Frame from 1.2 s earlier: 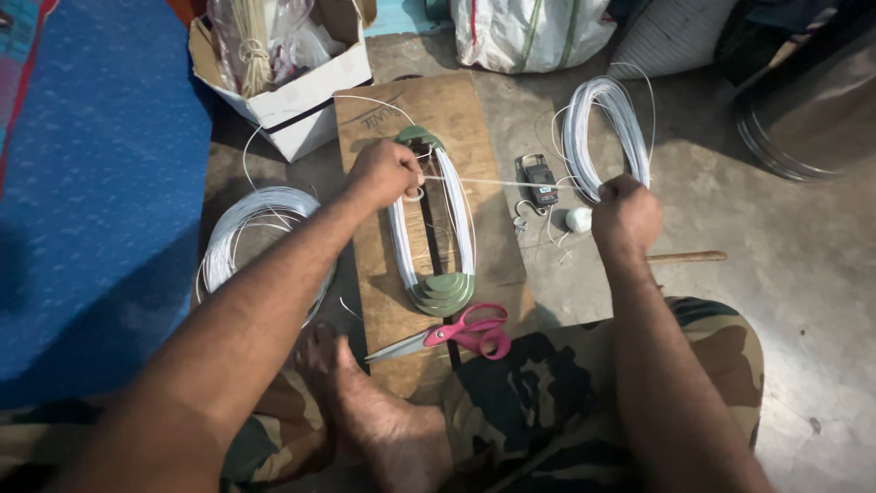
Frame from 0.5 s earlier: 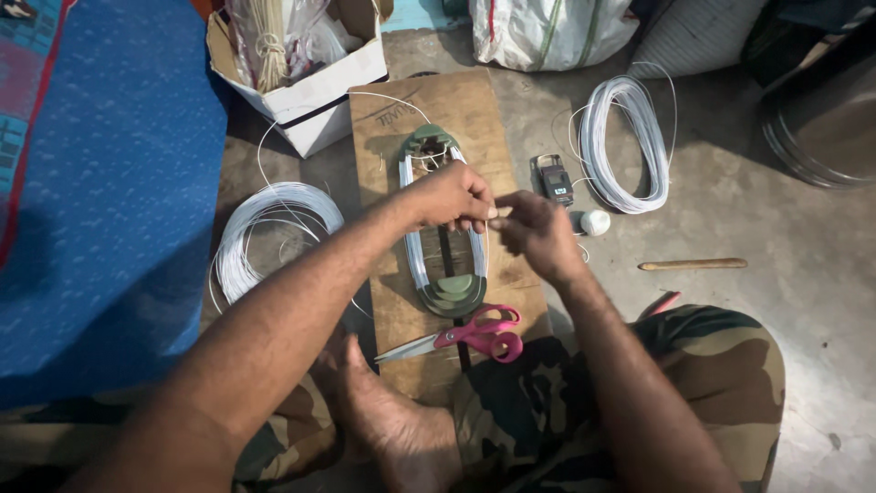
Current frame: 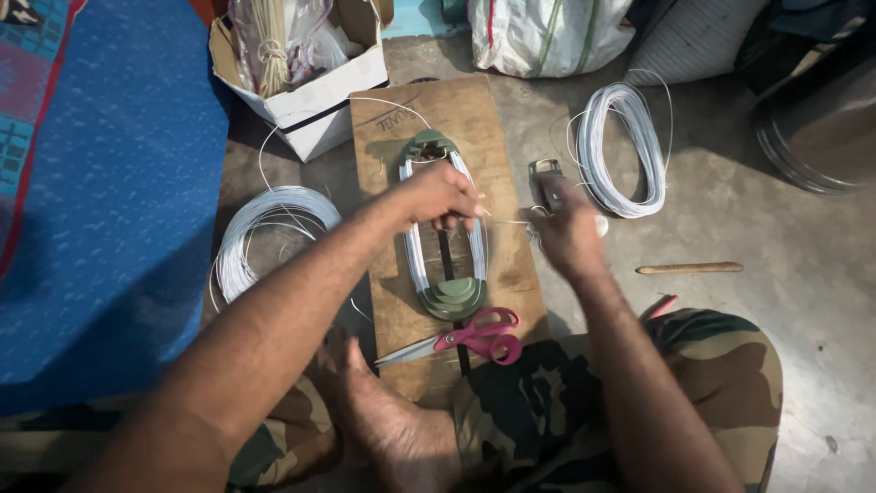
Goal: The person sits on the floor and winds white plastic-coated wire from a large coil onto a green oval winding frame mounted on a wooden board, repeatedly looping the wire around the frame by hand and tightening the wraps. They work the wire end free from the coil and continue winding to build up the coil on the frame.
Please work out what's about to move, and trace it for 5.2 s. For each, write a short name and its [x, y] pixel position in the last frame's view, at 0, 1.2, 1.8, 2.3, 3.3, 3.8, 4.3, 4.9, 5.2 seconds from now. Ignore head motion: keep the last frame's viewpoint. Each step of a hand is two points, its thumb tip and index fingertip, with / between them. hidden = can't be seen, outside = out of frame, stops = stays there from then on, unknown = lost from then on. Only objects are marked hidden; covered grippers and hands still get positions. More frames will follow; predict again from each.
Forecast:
short piece of thin white string: [509, 222] [532, 207] [552, 190] [544, 194] [533, 207] [540, 200] [526, 206] [494, 185] [509, 210]
left hand: [477, 209]/[474, 214] [529, 197]/[517, 210] [543, 191]/[550, 184] [534, 194]/[538, 190] [528, 208]/[531, 214] [526, 199]/[525, 202] [525, 200]/[522, 205] [362, 121]/[362, 136] [486, 199]/[486, 200]
right hand: [526, 216]/[540, 184] [535, 216]/[534, 208] [560, 198]/[558, 199] [550, 201]/[552, 201] [542, 216]/[543, 206] [558, 198]/[557, 198] [533, 214]/[530, 217] [623, 234]/[626, 231] [540, 216]/[543, 191]

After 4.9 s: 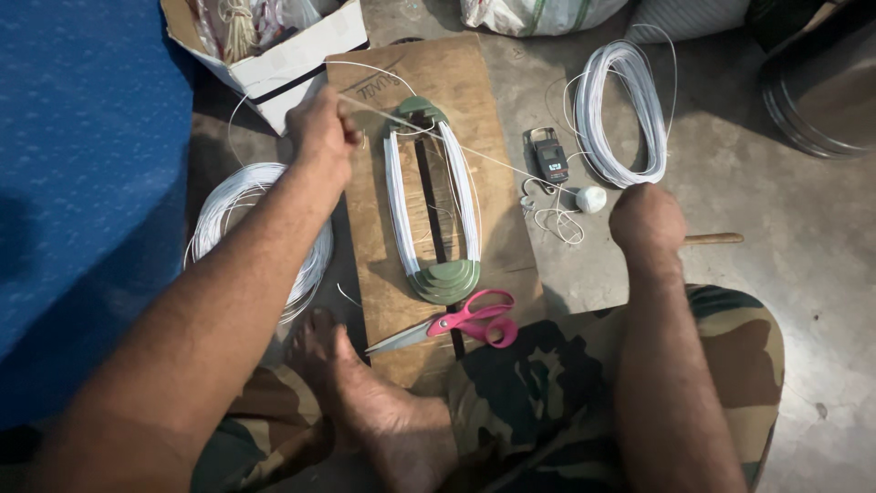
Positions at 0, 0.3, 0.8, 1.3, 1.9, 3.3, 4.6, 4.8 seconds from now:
short piece of thin white string: [486, 157] [503, 184] [515, 181] [500, 224] [503, 235] [484, 253] stops
left hand: [342, 89]/[342, 106] [478, 173]/[478, 175] [485, 184]/[483, 192] [488, 215]/[466, 232] [483, 218]/[460, 216] [460, 255]/[467, 247] [447, 237]/[442, 227] [450, 243]/[450, 237]
right hand: [622, 206]/[625, 203] [535, 191]/[538, 163] [557, 187]/[558, 182] [512, 238]/[511, 237] [517, 241]/[522, 238] [487, 257]/[496, 252] [492, 261]/[497, 248] [497, 261]/[504, 256]

